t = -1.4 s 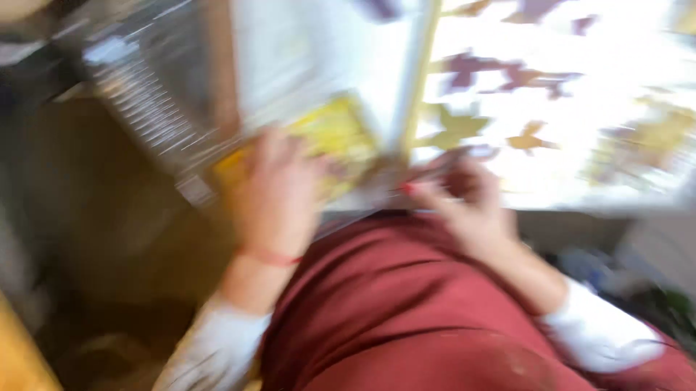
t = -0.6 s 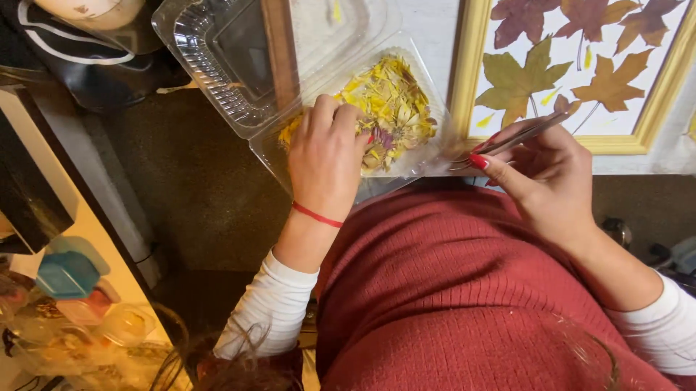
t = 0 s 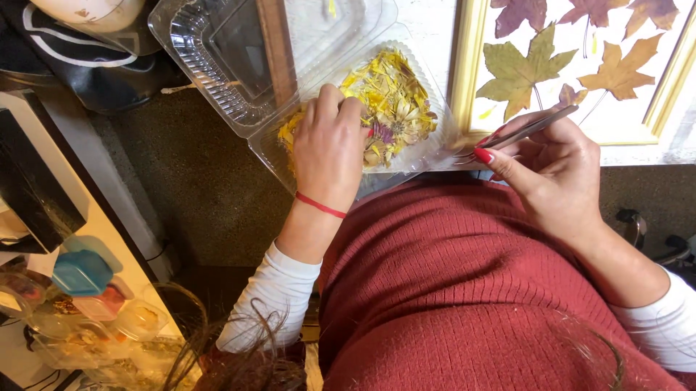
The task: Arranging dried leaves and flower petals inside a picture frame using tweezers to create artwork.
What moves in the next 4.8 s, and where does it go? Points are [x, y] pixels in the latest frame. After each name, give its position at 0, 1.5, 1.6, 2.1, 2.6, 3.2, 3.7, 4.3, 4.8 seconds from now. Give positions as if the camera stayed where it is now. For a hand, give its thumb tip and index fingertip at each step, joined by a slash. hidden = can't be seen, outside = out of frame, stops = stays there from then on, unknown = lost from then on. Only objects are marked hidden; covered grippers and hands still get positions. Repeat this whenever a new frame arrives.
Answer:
metal tweezers: [520, 133] [512, 116] [515, 109] [487, 112] [485, 112] [548, 94] [580, 102] [582, 83] [576, 56]
purple pressed flower: [380, 133] [355, 119] [346, 118] [350, 131] [378, 114] [400, 122] [433, 132] [446, 135] [450, 141]
left hand: [369, 133]/[356, 114] [335, 131]/[331, 125] [325, 123]/[323, 117] [324, 117]/[333, 108] [374, 128]/[364, 103] [398, 140]/[385, 100] [424, 146]/[417, 102] [439, 148]/[439, 98] [440, 153]/[449, 103]
right hand: [490, 153]/[499, 134] [482, 140]/[492, 122] [482, 136]/[493, 121] [465, 139]/[463, 126] [461, 139]/[457, 129] [491, 135]/[506, 107] [527, 121]/[581, 87] [511, 124]/[546, 86] [517, 113]/[541, 74]

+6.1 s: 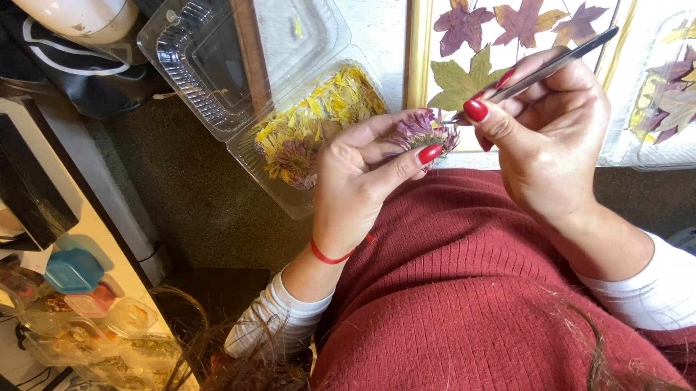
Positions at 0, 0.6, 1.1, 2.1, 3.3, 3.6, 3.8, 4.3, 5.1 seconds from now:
metal tweezers: [533, 78] [534, 67] [534, 72] [522, 68] [513, 64] [526, 92] [514, 115] [499, 121] [506, 117]
purple pressed flower: [424, 138] [418, 135] [417, 137] [420, 143] [411, 140] [413, 154] [421, 168] [424, 181] [422, 179]
left hand: [422, 156]/[422, 116] [419, 152]/[412, 101] [419, 152]/[412, 102] [422, 157]/[412, 99] [413, 157]/[400, 95] [414, 168]/[401, 104] [421, 180]/[415, 114] [427, 194]/[426, 125] [425, 192]/[423, 127]
right hand: [480, 104]/[511, 85] [491, 98]/[511, 73] [485, 113]/[514, 68] [466, 112]/[496, 75] [471, 98]/[498, 63] [523, 104]/[507, 118] [510, 128]/[483, 127] [465, 161]/[460, 146] [458, 153]/[458, 152]

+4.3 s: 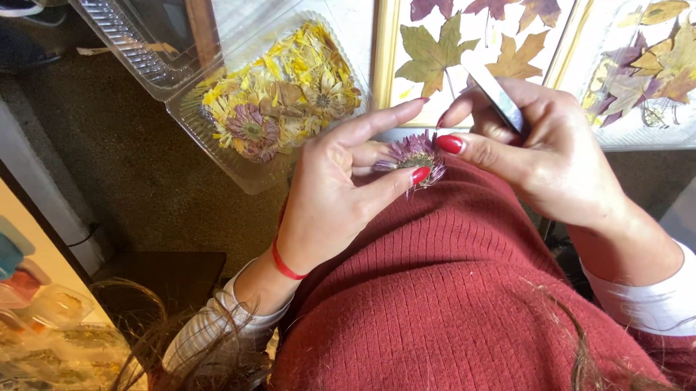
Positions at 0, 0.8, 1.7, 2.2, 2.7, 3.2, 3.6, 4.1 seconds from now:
metal tweezers: [495, 98] [502, 95] [504, 84] [516, 73] [488, 47] [452, 40] [456, 41] [467, 46]
purple pressed flower: [413, 162] [411, 161] [408, 116] [417, 115] [314, 121] [295, 115] hidden hidden
left hand: [415, 176]/[418, 99] [413, 175]/[414, 101] [399, 135]/[406, 89] [398, 130]/[411, 97] [310, 136]/[311, 105] [301, 123]/[285, 94] [313, 87]/[301, 83] [319, 90]/[301, 78]
right hand: [456, 142]/[450, 125] [448, 132]/[448, 132] [448, 130]/[447, 120] [460, 110]/[452, 97] [509, 51]/[485, 88] [454, 38]/[443, 55] [440, 61]/[438, 55] [447, 69]/[443, 58]

